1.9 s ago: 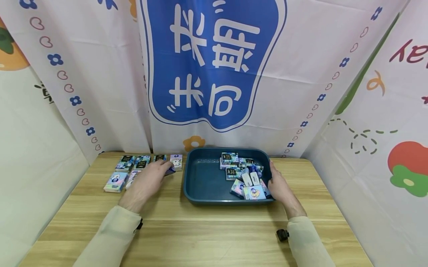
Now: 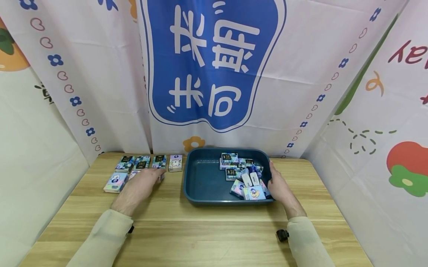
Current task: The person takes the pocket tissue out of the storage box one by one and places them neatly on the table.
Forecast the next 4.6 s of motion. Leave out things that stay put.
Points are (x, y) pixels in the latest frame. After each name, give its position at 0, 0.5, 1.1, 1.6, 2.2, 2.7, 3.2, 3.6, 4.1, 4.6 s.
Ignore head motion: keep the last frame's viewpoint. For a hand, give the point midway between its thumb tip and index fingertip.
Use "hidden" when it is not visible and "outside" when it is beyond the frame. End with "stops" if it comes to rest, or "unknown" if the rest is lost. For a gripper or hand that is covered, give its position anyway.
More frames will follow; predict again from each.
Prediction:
left hand: (157, 176) (156, 182) (159, 180) (179, 174) (201, 174) (217, 177) (231, 177) (240, 177) stops

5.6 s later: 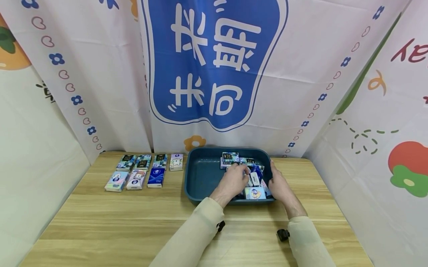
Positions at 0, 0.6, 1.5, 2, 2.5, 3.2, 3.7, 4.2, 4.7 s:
light blue tissue pack: (248, 178) (241, 167) (221, 164) (204, 161) (190, 160) (177, 167) (177, 175) stops
left hand: (242, 175) (235, 170) (216, 164) (198, 162) (183, 160) (170, 166) (172, 176) (170, 180) (170, 180)

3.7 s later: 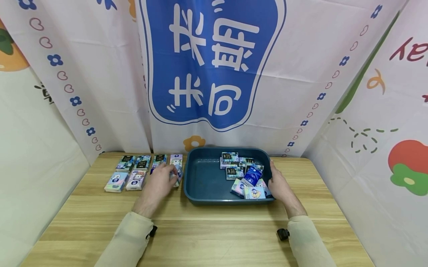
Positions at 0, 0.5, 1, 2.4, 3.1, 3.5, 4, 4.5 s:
left hand: (172, 176) (169, 180) (170, 181) (202, 170) (225, 178) (232, 183) (234, 186) (231, 187)

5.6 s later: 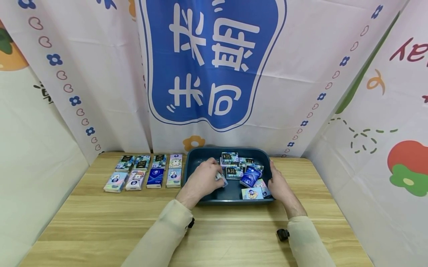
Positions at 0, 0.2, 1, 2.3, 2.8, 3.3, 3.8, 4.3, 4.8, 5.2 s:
pastel blue and pink tissue pack: (221, 179) (217, 177) (197, 168) (171, 177) (170, 185) (171, 191) (171, 197) stops
left hand: (217, 178) (212, 176) (193, 167) (170, 177) (169, 184) (170, 191) (173, 197) (173, 202) (173, 198) (181, 186)

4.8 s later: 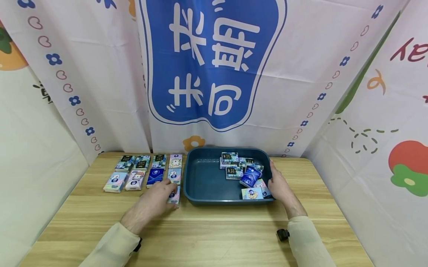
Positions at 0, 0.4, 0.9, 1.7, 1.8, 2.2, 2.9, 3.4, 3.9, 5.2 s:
dark blue tissue pack: (250, 177) (250, 177) (250, 177) (250, 177) (250, 177) (250, 177) (255, 174) (255, 178) (254, 178) (231, 178)
left hand: (173, 198) (180, 186) (202, 184) (229, 185) (233, 185) (243, 182) (252, 181) (251, 179) (249, 179) (226, 171)

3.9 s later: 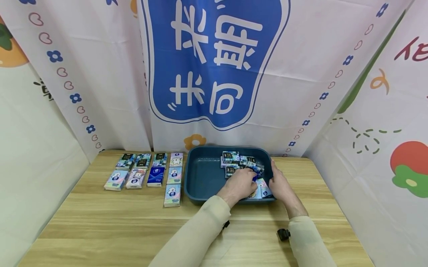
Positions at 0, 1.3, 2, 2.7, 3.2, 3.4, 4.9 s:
dark blue tissue pack: (255, 177) (232, 177) (211, 170) (190, 170) (173, 174) (165, 178) (155, 192)
left hand: (250, 178) (227, 170) (204, 165) (182, 165) (166, 170) (159, 174) (154, 191)

